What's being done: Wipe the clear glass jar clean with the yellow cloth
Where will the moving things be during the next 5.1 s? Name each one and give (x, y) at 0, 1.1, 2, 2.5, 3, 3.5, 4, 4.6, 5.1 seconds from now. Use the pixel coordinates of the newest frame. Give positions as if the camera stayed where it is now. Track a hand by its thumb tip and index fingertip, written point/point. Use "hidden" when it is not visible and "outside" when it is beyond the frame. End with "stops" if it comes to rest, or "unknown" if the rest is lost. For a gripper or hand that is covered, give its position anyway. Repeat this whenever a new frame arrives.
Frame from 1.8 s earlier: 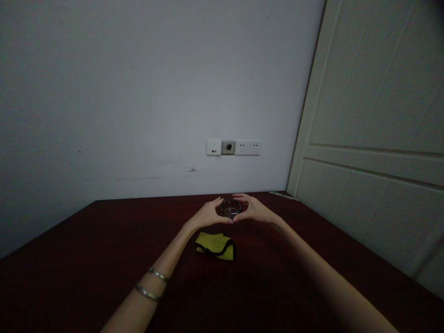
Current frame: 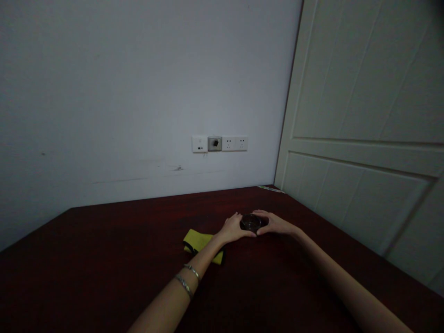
left hand: (257, 238)/(249, 221) (257, 241)/(239, 214) (164, 232)/(153, 229) (163, 240)/(153, 232) (164, 240)/(154, 232) (169, 230)/(163, 222) (243, 240)/(232, 215) (251, 240)/(247, 224) (251, 238)/(248, 223)
right hand: (257, 235)/(249, 215) (257, 236)/(250, 213) (208, 207)/(206, 205) (210, 230)/(210, 224) unknown

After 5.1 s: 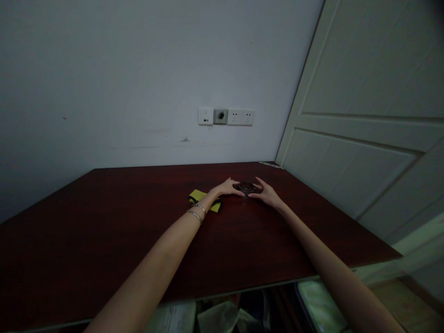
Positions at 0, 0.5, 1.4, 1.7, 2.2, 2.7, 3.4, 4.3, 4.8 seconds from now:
clear glass jar: (246, 189) (215, 174) (120, 195) (118, 201) (118, 206) stops
left hand: (244, 196)/(243, 187) (210, 181)/(214, 172) (107, 207)/(118, 193) (106, 213)/(116, 198) (107, 217)/(116, 201) (107, 219)/(117, 202) unknown
right hand: (249, 195)/(256, 176) (215, 180)/(224, 159) (113, 205)/(128, 176) (112, 210)/(125, 181) (111, 216)/(126, 186) (111, 218)/(124, 188) (138, 200)/(143, 187) (210, 206)/(216, 206) (210, 195)/(206, 192)

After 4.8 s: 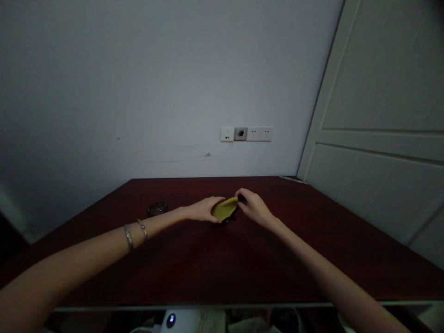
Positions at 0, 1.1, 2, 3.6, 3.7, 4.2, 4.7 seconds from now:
clear glass jar: (158, 210) (158, 210) (158, 210) (209, 193) (217, 193) (227, 197) (225, 200)
yellow cloth with black trim: (225, 209) (152, 225) (161, 213) (210, 201) (217, 201) (226, 205) (225, 209)
left hand: (220, 223)/(227, 200) (119, 234)/(122, 233) (134, 215)/(142, 213) (202, 184)/(208, 188) (210, 184)/(216, 188) (219, 187)/(225, 192) (218, 191)/(223, 195)
right hand: (239, 202)/(235, 199) (175, 221)/(177, 217) (175, 207)/(177, 203) (214, 187)/(216, 185) (219, 187)/(221, 186) (233, 187)/(229, 190) (229, 191)/(229, 191)

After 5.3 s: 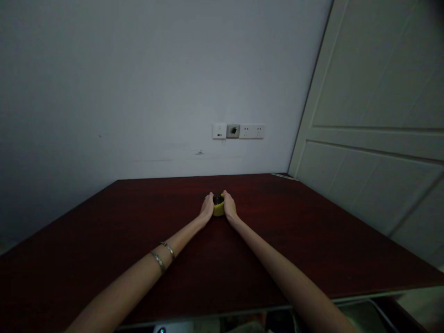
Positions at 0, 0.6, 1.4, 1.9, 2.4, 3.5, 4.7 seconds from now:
clear glass jar: (219, 203) (217, 202) (217, 202) (217, 202) (216, 202) (213, 199) (214, 178)
yellow cloth with black trim: (219, 210) (215, 208) (237, 174) (235, 177) (233, 186) (216, 193) (218, 176)
left hand: (210, 193)/(214, 195) (199, 185)/(203, 187) (230, 170)/(229, 163) (229, 173)/(232, 171) (216, 211)/(213, 189) (219, 212)/(216, 195) (217, 190)/(214, 172)
right hand: (220, 193)/(221, 192) (224, 206)/(220, 200) (239, 167)/(239, 167) (235, 177)/(237, 170) (235, 188)/(230, 181) (221, 204)/(212, 206) (224, 191)/(211, 183)

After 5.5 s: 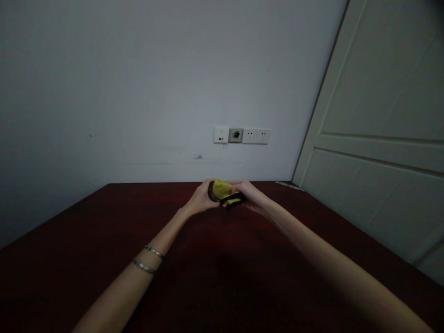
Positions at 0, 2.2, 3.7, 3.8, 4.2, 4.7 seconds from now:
clear glass jar: (217, 191) (213, 193) (217, 194) (217, 193) (213, 193) (207, 199)
yellow cloth with black trim: (226, 193) (228, 188) hidden (226, 199) (244, 196) (224, 191)
left hand: (222, 205)/(218, 182) (217, 176)/(219, 184) (219, 184)/(225, 185) (218, 182)/(226, 184) (215, 178)/(223, 187) (214, 183)/(224, 199)
right hand: (233, 191)/(224, 190) (229, 200)/(212, 196) unknown

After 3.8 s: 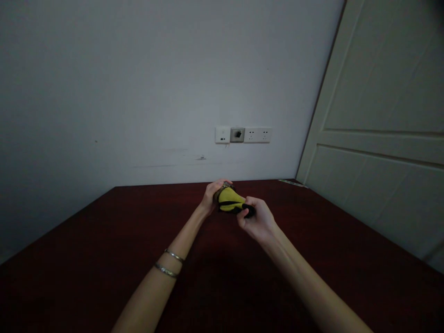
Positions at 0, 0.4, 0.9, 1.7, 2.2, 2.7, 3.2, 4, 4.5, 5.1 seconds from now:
clear glass jar: (223, 194) (219, 194) (214, 200) (214, 204) (214, 204) (218, 188) (214, 186) (204, 195) (208, 212) (212, 204)
yellow cloth with black trim: (232, 200) (250, 197) (230, 192) (225, 198) (227, 197) (225, 184) (229, 185) (235, 188) (216, 207) (224, 202)
left hand: (223, 183)/(231, 185) (219, 179)/(228, 188) (219, 184)/(229, 200) (224, 188)/(229, 204) (224, 188)/(224, 200) (218, 173)/(223, 177) (212, 174)/(218, 176) (205, 182)/(213, 192) (216, 190)/(219, 216) (221, 189)/(219, 199)
right hand: (244, 207)/(238, 200) (257, 202)/(255, 195) (241, 207)/(219, 201) (231, 217)/(218, 212) (230, 210)/(216, 208) (229, 205)/(216, 190) unknown

